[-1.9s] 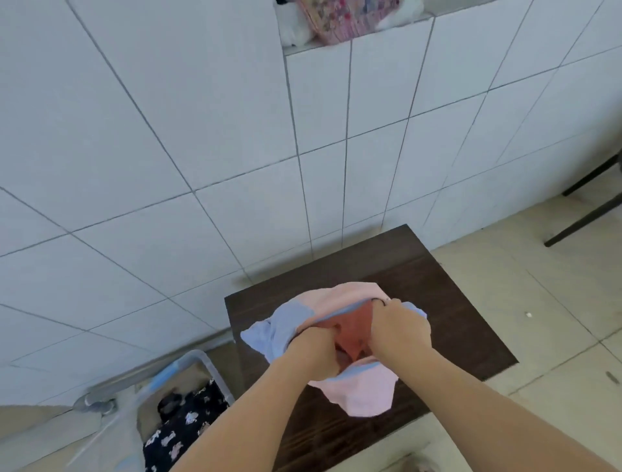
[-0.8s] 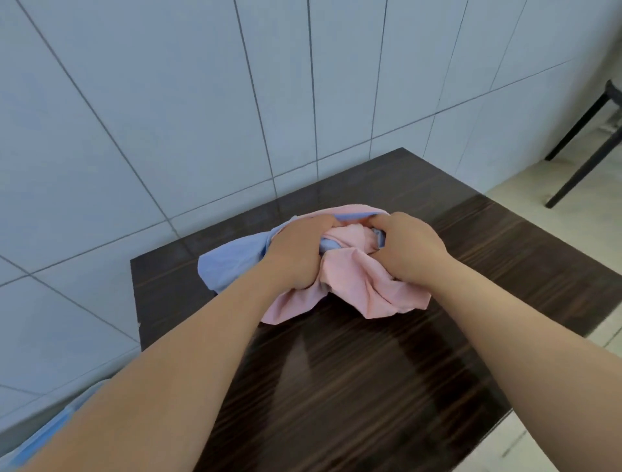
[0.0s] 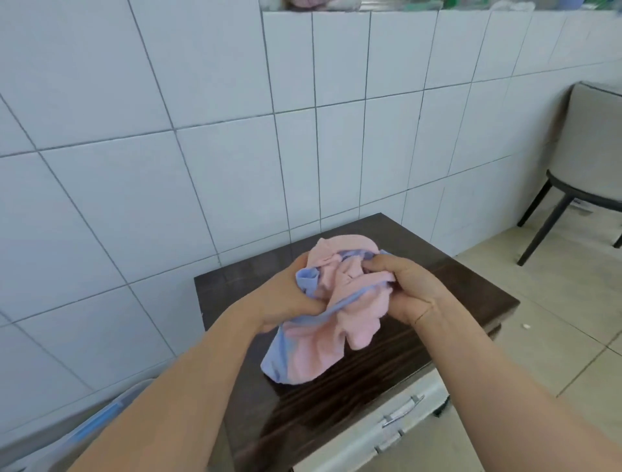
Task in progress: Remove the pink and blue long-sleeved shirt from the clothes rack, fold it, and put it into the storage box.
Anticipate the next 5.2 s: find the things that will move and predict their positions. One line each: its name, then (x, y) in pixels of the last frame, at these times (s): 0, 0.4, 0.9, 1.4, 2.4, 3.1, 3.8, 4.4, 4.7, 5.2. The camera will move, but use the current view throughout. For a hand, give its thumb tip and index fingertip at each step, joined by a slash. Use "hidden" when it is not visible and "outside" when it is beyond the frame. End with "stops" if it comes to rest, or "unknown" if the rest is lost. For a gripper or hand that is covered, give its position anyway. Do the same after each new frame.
pink and blue long-sleeved shirt: (328, 307) (321, 335) (326, 344) (327, 355) (335, 359) (308, 278) (335, 347) (354, 317) (333, 327) (307, 362)
left hand: (329, 309)/(337, 269) (316, 298)/(317, 281) (305, 360)/(301, 355) (319, 305)/(325, 267) (296, 254)/(318, 272) (202, 253)/(214, 237) (277, 291)/(288, 302) (248, 241)/(212, 194) (283, 212)/(288, 216) (306, 203)/(294, 162)
right hand: (354, 262)/(351, 256) (359, 316)/(357, 303) (351, 286)/(336, 275) (359, 262)/(350, 264) (342, 265)/(332, 260) (388, 286)/(370, 278) (361, 285)/(364, 291) (360, 223)/(340, 229) (314, 250)/(318, 232) (337, 217)/(373, 239)

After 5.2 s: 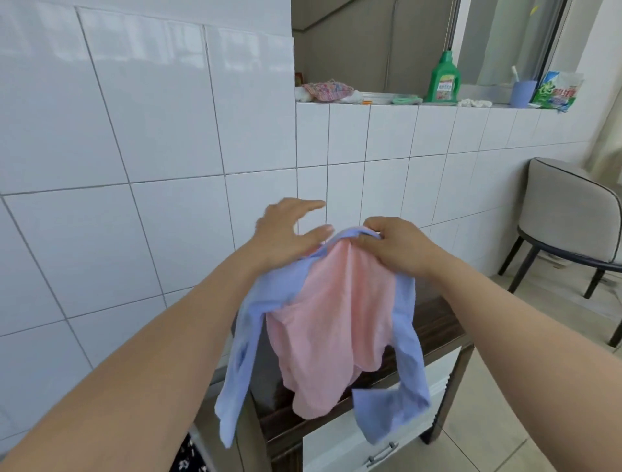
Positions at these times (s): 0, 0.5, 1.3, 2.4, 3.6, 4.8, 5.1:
pink and blue long-sleeved shirt: (328, 321) (327, 331) (332, 276) (317, 307) (315, 302) (345, 300) (335, 333)
left hand: (332, 223)/(324, 201) (288, 229)/(279, 240) (296, 223)/(281, 231) (305, 148)/(303, 157) (280, 197)/(274, 202) (278, 202)/(271, 219) (271, 272)/(270, 255)
right hand: (350, 233)/(371, 245) (375, 266)/(401, 271) (415, 223)/(401, 219) (416, 228)/(416, 230) (403, 226)/(416, 224) (429, 177)/(422, 179) (338, 284)/(342, 250)

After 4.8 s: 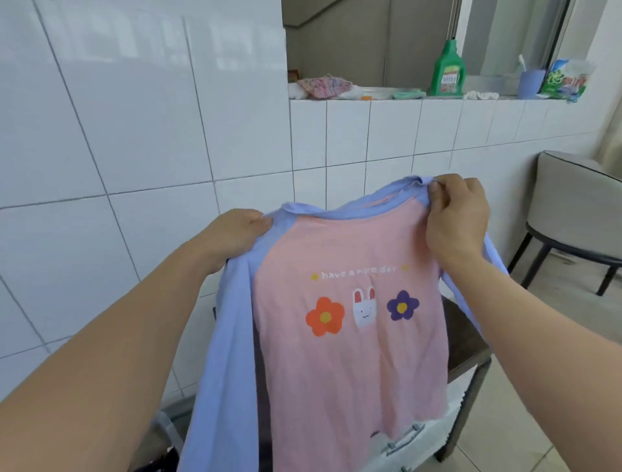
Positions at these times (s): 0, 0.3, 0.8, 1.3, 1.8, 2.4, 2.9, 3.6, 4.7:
pink and blue long-sleeved shirt: (350, 326) (339, 355) (345, 369) (311, 367) (314, 365) (337, 362) (337, 365) (344, 366) (330, 360)
left hand: (271, 215)/(265, 235) (268, 288)/(267, 268) (312, 335)/(304, 315) (313, 352)/(303, 330) (314, 369)/(310, 342) (292, 354)/(293, 340) (316, 405)/(307, 361) (225, 370)/(227, 363) (142, 317)/(141, 310)
right hand: (443, 184)/(434, 185) (341, 299)/(345, 262) (376, 326)/(384, 310) (335, 350)/(340, 330) (332, 364)/(340, 339) (325, 380)/(344, 345) (342, 409)/(358, 346) (271, 335)/(272, 316) (254, 346)/(264, 320)

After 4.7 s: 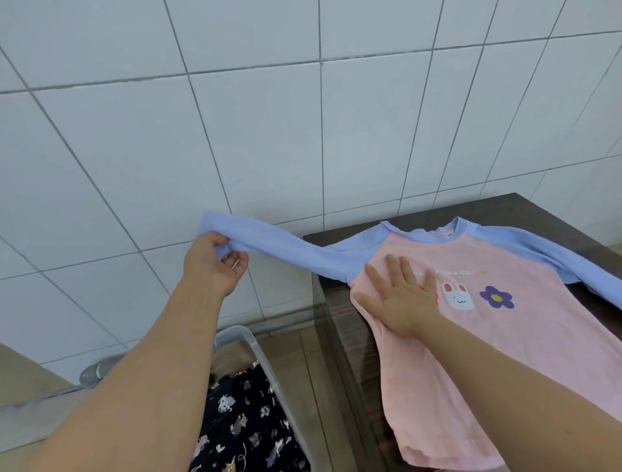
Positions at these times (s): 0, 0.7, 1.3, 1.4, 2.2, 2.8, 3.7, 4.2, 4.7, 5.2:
pink and blue long-sleeved shirt: (471, 331) (472, 335) (461, 339) (463, 333) (460, 336) (489, 334) (457, 329) (463, 329) (464, 328) (469, 330)
left hand: (232, 240)/(229, 230) (406, 225)/(406, 223) (390, 279)/(402, 249) (395, 277)/(400, 249) (420, 278)/(398, 249) (506, 240)/(478, 234) (418, 265)/(410, 272) (428, 233)/(421, 238) (418, 251)/(424, 256) (403, 273)/(413, 266)
right hand: (358, 291)/(368, 260) (483, 263)/(475, 268) (506, 273)/(507, 278) (511, 249)/(508, 263) (580, 281)/(610, 256) outside (519, 256)/(509, 231) (533, 269)/(522, 248) (516, 269)/(505, 258) (547, 289)/(540, 288)

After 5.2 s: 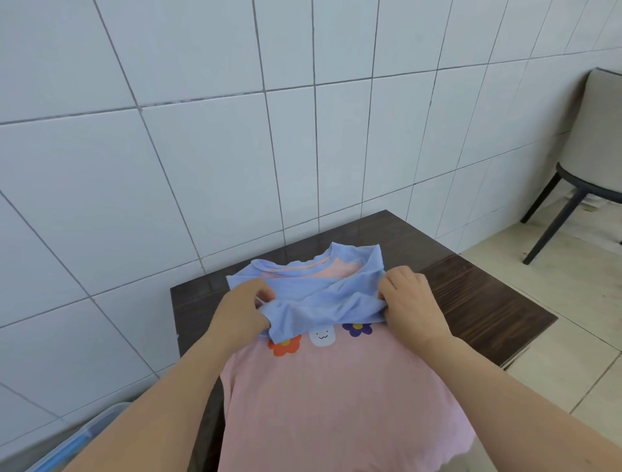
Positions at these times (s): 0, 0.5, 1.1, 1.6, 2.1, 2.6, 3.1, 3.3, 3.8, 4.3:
left hand: (266, 314)/(274, 305) (250, 295)/(254, 295) (273, 281)/(283, 271) (262, 294)/(243, 270) (314, 316)/(320, 294) (299, 318)/(308, 303) (302, 320)/(308, 301) (303, 319)/(309, 302) (303, 321)/(310, 307) (311, 311)/(304, 285)
right hand: (397, 304)/(389, 305) (382, 295)/(368, 288) (336, 291)/(363, 259) (340, 295)/(355, 263) (348, 281)/(348, 265) (310, 282)/(311, 284) (326, 268)/(324, 271) (306, 275)/(310, 280) (297, 293)/(289, 298) (359, 304)/(366, 275)

